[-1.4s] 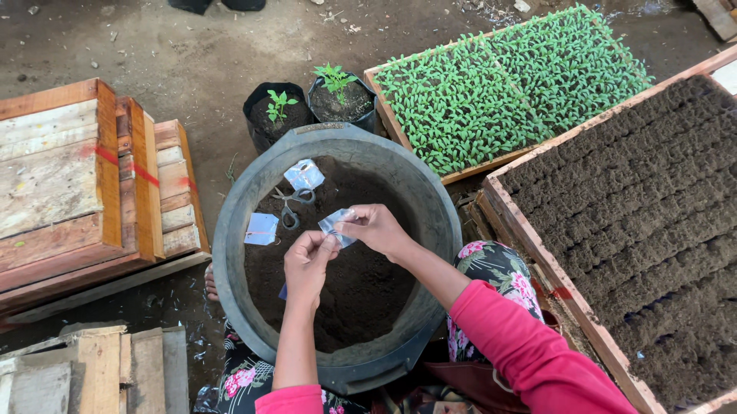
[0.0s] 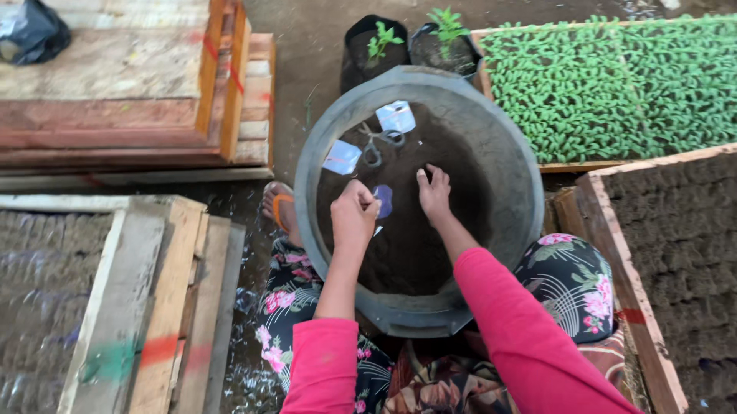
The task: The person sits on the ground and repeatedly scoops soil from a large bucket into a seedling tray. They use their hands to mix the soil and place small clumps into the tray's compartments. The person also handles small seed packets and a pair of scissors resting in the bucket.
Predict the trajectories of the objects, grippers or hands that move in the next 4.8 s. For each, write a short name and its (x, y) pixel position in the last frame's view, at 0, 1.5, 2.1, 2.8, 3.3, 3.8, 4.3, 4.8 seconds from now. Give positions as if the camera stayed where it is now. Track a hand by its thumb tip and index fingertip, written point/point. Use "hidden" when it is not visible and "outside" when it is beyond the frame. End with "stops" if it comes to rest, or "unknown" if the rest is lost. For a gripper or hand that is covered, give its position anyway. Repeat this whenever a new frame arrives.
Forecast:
small clear plastic seedling bag: (382, 201) (388, 199) (394, 206) (583, 219) outside outside hidden hidden
left hand: (377, 204)/(371, 202) (385, 213)/(383, 200) (395, 221)/(392, 191) (420, 218)/(422, 191) (388, 201)/(391, 188) (366, 200)/(367, 186) (338, 206)/(350, 195) (352, 211)/(350, 212)
right hand: (419, 170)/(426, 165) (399, 191)/(390, 191) (416, 203)/(405, 201) (575, 232)/(584, 212) outside outside (660, 203)/(654, 179) (429, 211)/(417, 207)

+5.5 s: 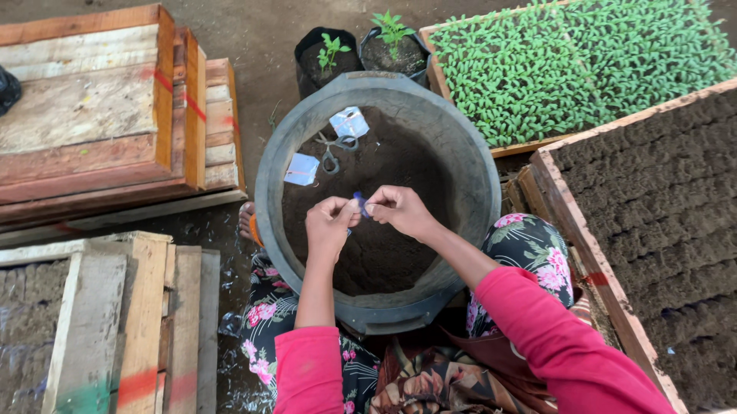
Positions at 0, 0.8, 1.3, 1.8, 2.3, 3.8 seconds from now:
small clear plastic seedling bag: (359, 205) (345, 209) (347, 204) (345, 205) (353, 210) (359, 209)
left hand: (354, 204)/(355, 208) (342, 216)/(340, 206) (353, 218)/(351, 208) (350, 216)/(343, 206) (346, 216)/(347, 203) (370, 224)/(358, 184)
right hand: (370, 208)/(368, 206) (369, 177)/(364, 187) (367, 154)/(353, 157) (362, 158)/(353, 158) (360, 218)/(357, 214) (369, 223)/(355, 194)

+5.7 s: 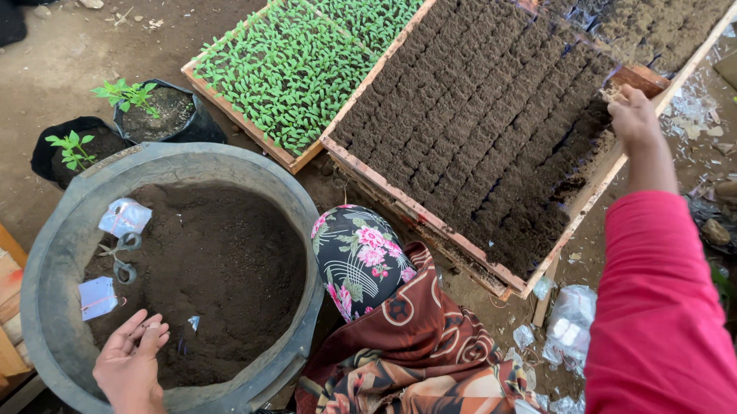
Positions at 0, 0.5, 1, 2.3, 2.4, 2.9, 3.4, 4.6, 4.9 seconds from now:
small clear plastic seedling bag: hidden hidden hidden (192, 332) (186, 333) (167, 314) (163, 300) (177, 298) (179, 298)
left hand: (156, 323)/(142, 314) (153, 322)/(140, 312) (132, 356)/(121, 342) (178, 334)/(171, 330) (174, 333)/(164, 329) (152, 323)/(157, 325) (158, 308)/(160, 309) (189, 302)/(176, 297) (187, 303)/(175, 295)
right hand: (611, 112)/(618, 93) (598, 136)/(598, 143) (361, 141)/(356, 122) (224, 284)/(217, 276) (225, 284)/(218, 275) (177, 299)/(170, 293) (189, 260)/(189, 255) (140, 241)/(141, 248) (135, 249)/(131, 258)

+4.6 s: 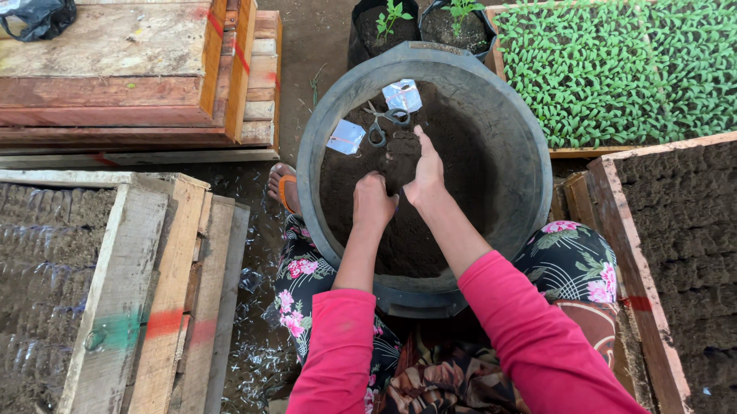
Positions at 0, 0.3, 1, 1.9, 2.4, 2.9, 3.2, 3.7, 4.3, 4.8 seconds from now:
small clear plastic seedling bag: (386, 187) (387, 189) (391, 197) (638, 214) outside outside hidden hidden hidden hidden
small clear plastic seedling bag: (380, 218) (380, 218) (380, 218) (380, 218) (359, 214) (369, 215) (372, 216) (374, 214) (402, 195) (384, 183)
small clear plastic seedling bag: hidden hidden hidden hidden hidden hidden hidden hidden (425, 216) (387, 223)
left hand: (391, 198)/(385, 186) (389, 197)/(385, 184) (384, 201)/(385, 177) (390, 210)/(385, 182) (350, 221)/(347, 211) (362, 227)/(358, 214) (360, 213)/(358, 214) (365, 214)/(361, 206) (398, 186)/(392, 191) (379, 186)/(375, 184)
right hand: (412, 128)/(400, 133) (411, 132)/(399, 136) (414, 193)/(403, 191) (646, 225)/(653, 207) outside outside outside (465, 156)/(470, 146) (404, 189)/(402, 174) (406, 209)/(403, 198)

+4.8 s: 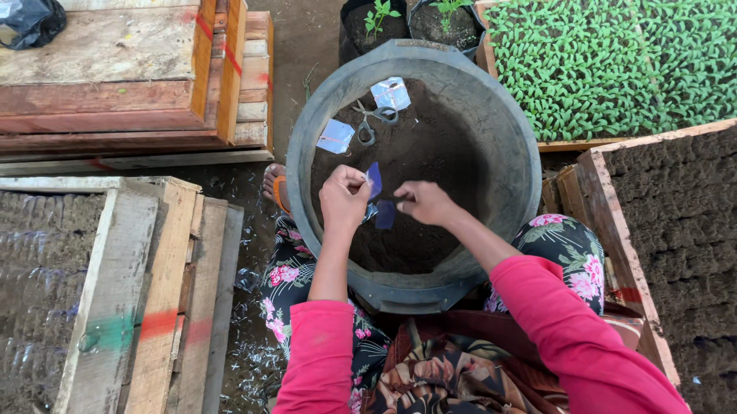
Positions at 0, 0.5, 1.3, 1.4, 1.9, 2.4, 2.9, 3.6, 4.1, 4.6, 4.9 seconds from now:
small clear plastic seedling bag: (373, 181) (357, 188) (362, 185) (364, 184) (371, 189) (378, 195) (383, 194) (375, 188) (387, 187) (400, 191) (484, 181)
left hand: (369, 184)/(365, 181) (355, 190)/(353, 175) (364, 194)/(360, 180) (368, 197)/(365, 184) (375, 200)/(370, 190) (371, 201)/(373, 185) (398, 210)/(393, 187) (386, 201)/(382, 176) (394, 201)/(394, 186) (406, 206)/(396, 157) (414, 204)/(415, 169)
right hand: (398, 206)/(395, 195) (378, 192)/(375, 188) (397, 143)/(386, 149) (395, 136)/(382, 140) (395, 135)/(379, 138) (387, 202)/(379, 199) (399, 194)/(392, 187) (392, 218)/(392, 209) (408, 193)/(399, 187) (414, 204)/(402, 180) (482, 195)/(483, 170)

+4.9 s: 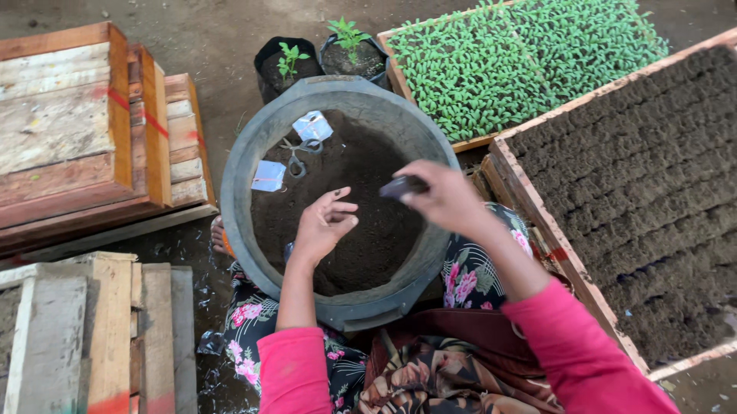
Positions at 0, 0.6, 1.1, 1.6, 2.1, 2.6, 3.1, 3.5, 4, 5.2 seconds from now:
small clear plastic seedling bag: (401, 187) outside outside hidden hidden hidden hidden hidden hidden hidden
small clear plastic seedling bag: (289, 250) (289, 250) (289, 250) (289, 250) (289, 250) (289, 250) (309, 248) (307, 240) (297, 234) (326, 197)
left hand: (354, 223)/(348, 191) (335, 228)/(328, 212) (313, 228)/(306, 213) (286, 239)/(299, 235) (291, 229)/(296, 230) (286, 219)/(286, 235) (316, 268)/(294, 243) (291, 250)/(288, 240) (291, 230)/(289, 227) (321, 204)/(317, 199)
right hand: (405, 200)/(400, 178) outside outside (699, 271)/(702, 268) (380, 195)/(374, 191) (379, 216)/(374, 208) (382, 215)/(374, 209) (325, 239)/(318, 228) (310, 236)/(313, 236) (329, 190)/(327, 184)

